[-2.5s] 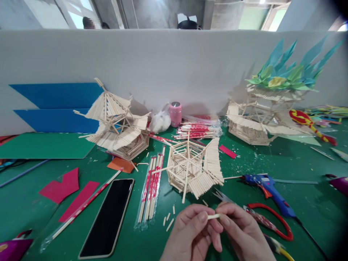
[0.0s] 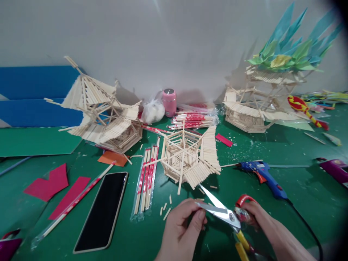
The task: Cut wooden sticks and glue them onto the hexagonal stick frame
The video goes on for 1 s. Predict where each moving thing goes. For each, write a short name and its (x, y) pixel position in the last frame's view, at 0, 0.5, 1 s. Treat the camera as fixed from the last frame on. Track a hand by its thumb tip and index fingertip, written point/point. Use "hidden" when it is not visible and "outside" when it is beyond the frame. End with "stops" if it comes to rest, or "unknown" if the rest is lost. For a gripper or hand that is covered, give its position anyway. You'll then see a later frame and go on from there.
red and yellow handled scissors: (233, 219) (230, 222) (227, 225)
left hand: (205, 210)/(212, 217) (198, 215)/(208, 220) (199, 216)/(212, 222)

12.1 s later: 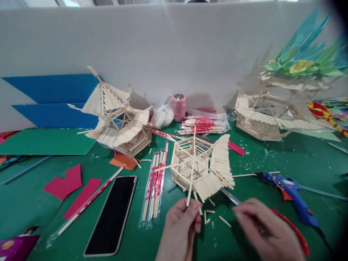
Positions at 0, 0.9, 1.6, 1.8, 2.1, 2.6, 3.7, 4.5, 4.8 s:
short wooden stick: (198, 203) (195, 197) (196, 194) (196, 194) (197, 193) stops
left hand: (200, 200)/(200, 210) (198, 198)/(196, 208) (199, 194)/(196, 205) (198, 194)/(196, 204) (199, 194)/(197, 202) (200, 193)/(197, 201) (199, 191)/(197, 197) stops
right hand: (225, 220)/(225, 223) (199, 215)/(200, 225) (207, 208)/(206, 194) (207, 207)/(206, 194) (208, 208)/(206, 194) (208, 208)/(206, 194) (207, 203)/(207, 189) (206, 202)/(206, 188) (205, 201)/(206, 187)

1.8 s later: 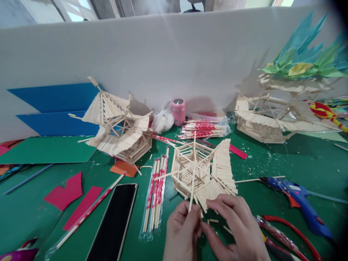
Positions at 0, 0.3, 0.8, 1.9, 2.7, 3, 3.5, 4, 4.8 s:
short wooden stick: (198, 204) (198, 204) (199, 203) (199, 202) (199, 201) (199, 202) (199, 202) (208, 209) (208, 209)
left hand: (200, 204)/(199, 214) (201, 203)/(200, 213) (202, 203)/(199, 212) (201, 201)/(199, 207) (201, 201)/(199, 207) (200, 201)/(199, 206) (189, 201)/(192, 213) (194, 206)/(195, 222) (178, 243)/(179, 241)
right hand: (210, 218)/(208, 204) (211, 219)/(208, 204) (211, 219)/(208, 204) (210, 213)/(209, 199) (209, 212)/(208, 198) (207, 211)/(208, 197) (207, 211)/(208, 197) (243, 223)/(246, 208) (261, 229)/(255, 217)

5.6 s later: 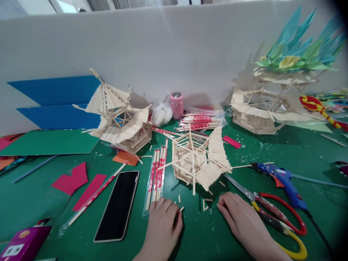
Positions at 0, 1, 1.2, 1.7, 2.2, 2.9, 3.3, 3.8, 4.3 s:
short wooden stick: hidden (213, 206) (212, 204) (208, 211) (201, 190) (201, 187) (200, 185) (199, 184) (202, 183)
left hand: (179, 211)/(179, 218) (213, 213)/(214, 221) (212, 212)/(213, 222) (209, 215)/(213, 227) (198, 199)/(200, 199) (201, 192)/(204, 193) (200, 191)/(203, 192) (201, 191)/(204, 194) (202, 190)/(206, 193)
right hand: (221, 205)/(221, 211) (217, 214)/(215, 197) (218, 214)/(212, 198) (215, 218)/(205, 201) (207, 196)/(197, 186) (206, 192)/(194, 185) (206, 189)/(195, 182) (206, 190)/(194, 180) (206, 190)/(198, 182)

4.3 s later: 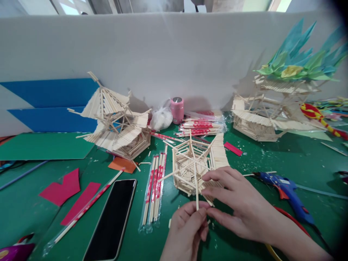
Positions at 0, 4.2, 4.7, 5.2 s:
long wooden stick: (252, 174) (228, 228) (225, 226) (225, 226)
right hand: (211, 207)/(202, 196) (230, 233)/outside (226, 227)/outside (224, 228)/outside

